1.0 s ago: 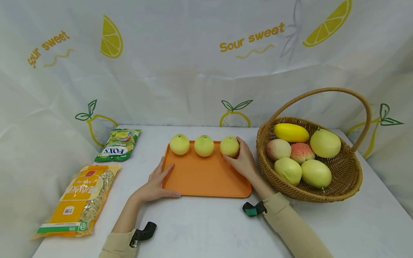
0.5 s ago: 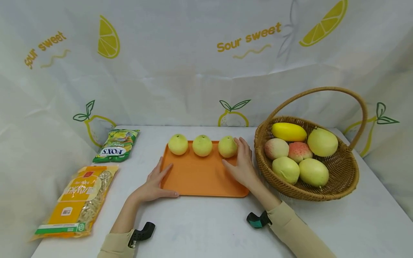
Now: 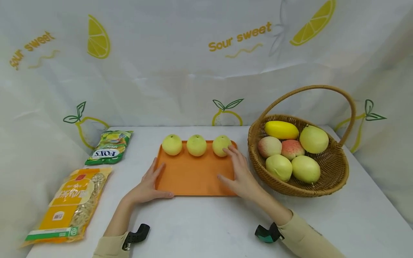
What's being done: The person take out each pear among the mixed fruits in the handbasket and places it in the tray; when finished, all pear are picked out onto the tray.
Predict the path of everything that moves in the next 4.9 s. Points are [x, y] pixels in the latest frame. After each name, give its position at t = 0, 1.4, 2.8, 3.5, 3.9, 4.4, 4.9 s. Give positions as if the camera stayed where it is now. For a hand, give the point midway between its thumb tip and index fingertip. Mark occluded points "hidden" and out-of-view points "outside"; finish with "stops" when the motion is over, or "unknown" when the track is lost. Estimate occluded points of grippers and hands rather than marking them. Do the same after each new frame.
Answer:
yellow-green pear: [314, 139] [314, 139] [314, 139] [312, 139] [307, 142] [295, 146] [285, 149]
right hand: [226, 163] [285, 156] [316, 135] [315, 136] [309, 141] [297, 145] [289, 148]

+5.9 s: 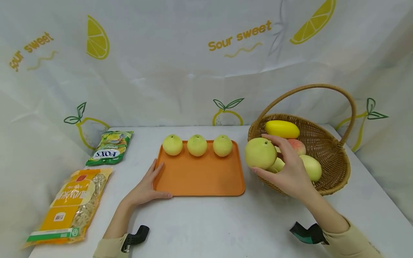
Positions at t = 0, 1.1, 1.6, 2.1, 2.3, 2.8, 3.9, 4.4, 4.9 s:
yellow-green pear: [260, 154] [218, 168] [204, 171] [191, 172] [187, 173] [177, 174] [166, 173] stops
right hand: [263, 154] [220, 169] [206, 171] [192, 173] [188, 173] [178, 174] [168, 173] [171, 173] [177, 172]

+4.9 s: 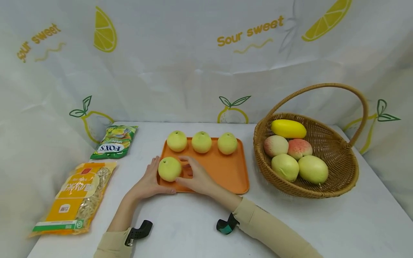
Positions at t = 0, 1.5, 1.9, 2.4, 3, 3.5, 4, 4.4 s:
right hand: [181, 169] [226, 183] [240, 186] [274, 173] [286, 165] [289, 166] [288, 171] [284, 172]

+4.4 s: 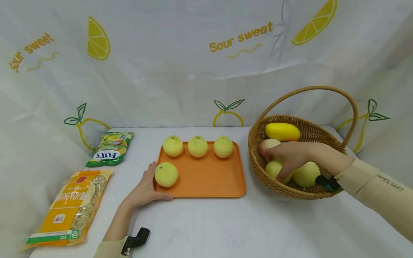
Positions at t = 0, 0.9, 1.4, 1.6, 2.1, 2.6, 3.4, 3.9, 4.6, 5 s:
yellow-green pear: [277, 171] [278, 164] [283, 157] [283, 155] [279, 154] [272, 155] [248, 167] [233, 174] [221, 178] [215, 177]
right hand: [279, 174] [281, 169] [283, 158] [285, 154] [282, 153] [276, 153] [253, 165] [238, 171] [224, 175] [218, 175]

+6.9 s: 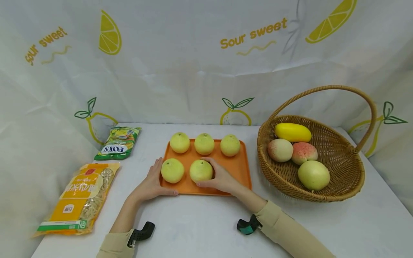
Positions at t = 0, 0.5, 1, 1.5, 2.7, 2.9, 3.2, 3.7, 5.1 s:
right hand: [203, 171] [206, 171] [215, 170] [228, 174] [266, 169] [275, 167] [285, 165] [300, 166] [317, 178]

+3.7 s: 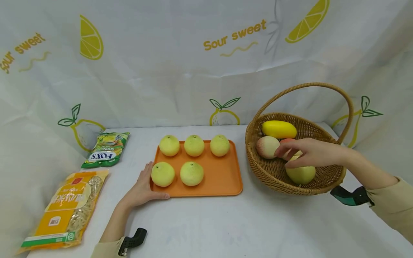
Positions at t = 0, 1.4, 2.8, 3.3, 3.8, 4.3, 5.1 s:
yellow-green pear with stem: [300, 171] [300, 172] [303, 170] [297, 168] [291, 167] [282, 162] [273, 156]
right hand: [286, 162] [303, 173] [304, 171] [298, 169] [294, 166] [286, 159] [281, 153]

